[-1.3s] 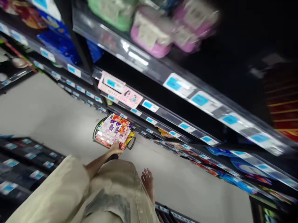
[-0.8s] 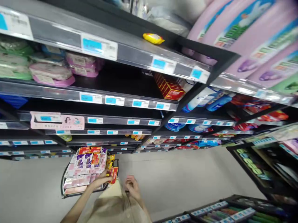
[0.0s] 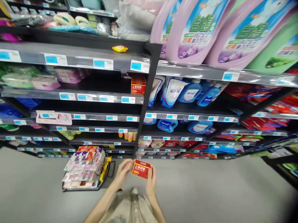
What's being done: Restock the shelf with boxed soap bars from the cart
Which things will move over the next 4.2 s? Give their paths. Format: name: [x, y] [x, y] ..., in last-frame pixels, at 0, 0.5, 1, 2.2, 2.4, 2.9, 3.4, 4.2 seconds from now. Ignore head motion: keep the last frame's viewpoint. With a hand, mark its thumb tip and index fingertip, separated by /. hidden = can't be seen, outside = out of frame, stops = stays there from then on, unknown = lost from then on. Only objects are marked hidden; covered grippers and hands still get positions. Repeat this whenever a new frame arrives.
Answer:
red boxed soap bar: [141, 169] [138, 169] [141, 168] [147, 191] [146, 190] [147, 190] [139, 175] [138, 175]
left hand: [132, 164]/[134, 163] [131, 177]/[130, 169] [135, 175]/[133, 168] [146, 202]/[142, 176] [145, 201]/[141, 176] [142, 195]/[146, 183] [139, 184]/[135, 166] [135, 179]/[131, 165]
right hand: [150, 167]/[147, 165] [147, 164]/[142, 165] [149, 164]/[145, 163] [148, 187]/[147, 181] [147, 188]/[146, 180] [140, 177]/[141, 172] [146, 163]/[143, 170] [144, 166]/[144, 169]

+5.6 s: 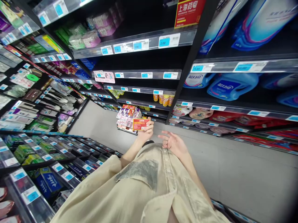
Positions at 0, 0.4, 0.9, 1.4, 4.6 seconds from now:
red boxed soap bar: [141, 125] [152, 124] [161, 129] [155, 71] hidden
left hand: [147, 120]/[148, 119] [149, 118]/[151, 118] [160, 129]/[157, 123] [149, 74]/[146, 71] [145, 24]/[146, 23]
right hand: [168, 132]/[162, 132] [165, 132]/[161, 128] [164, 132]/[164, 128] [175, 131]/[172, 128] [169, 127]/[169, 128]

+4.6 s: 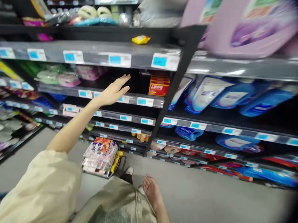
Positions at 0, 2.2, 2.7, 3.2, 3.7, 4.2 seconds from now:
red boxed soap bar: [104, 148] hidden hidden [125, 171] [134, 172] [137, 169]
left hand: [126, 87]/[127, 84] outside [71, 211]/[77, 211] [111, 154]/[114, 154] [133, 167]/[135, 164] [129, 179]/[131, 156]

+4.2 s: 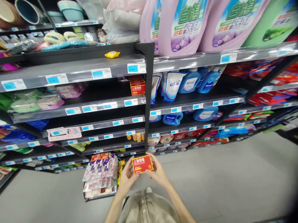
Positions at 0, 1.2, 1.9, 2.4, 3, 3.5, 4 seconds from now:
red boxed soap bar: [142, 164] [148, 175] [140, 171] [142, 169] [141, 160] [140, 159] [133, 150]
left hand: [138, 173]/[134, 155] [143, 184]/[138, 162] [152, 179]/[145, 158] unknown
right hand: [145, 169]/[145, 153] [148, 195]/[157, 163] [133, 179]/[141, 157] [136, 177]/[144, 156] [145, 160]/[146, 157] [143, 160]/[144, 155] [149, 166]/[147, 160]

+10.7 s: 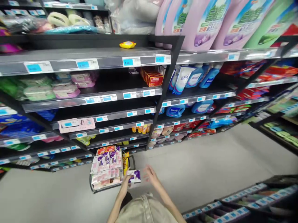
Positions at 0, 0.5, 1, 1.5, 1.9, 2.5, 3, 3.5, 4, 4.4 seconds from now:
white and purple Lux soap box: [119, 179] [157, 178] [142, 181] [164, 192] [129, 195] [137, 187] [123, 184] [126, 190] [127, 185] [127, 185]
right hand: [145, 168]/[144, 168] [161, 174]/[157, 171] [151, 176]/[145, 168] [179, 184]/[167, 175] [141, 192]/[133, 180] [147, 181]/[141, 172] [130, 184]/[128, 168] [136, 184]/[134, 173] [136, 179]/[133, 170] [131, 185]/[131, 169]

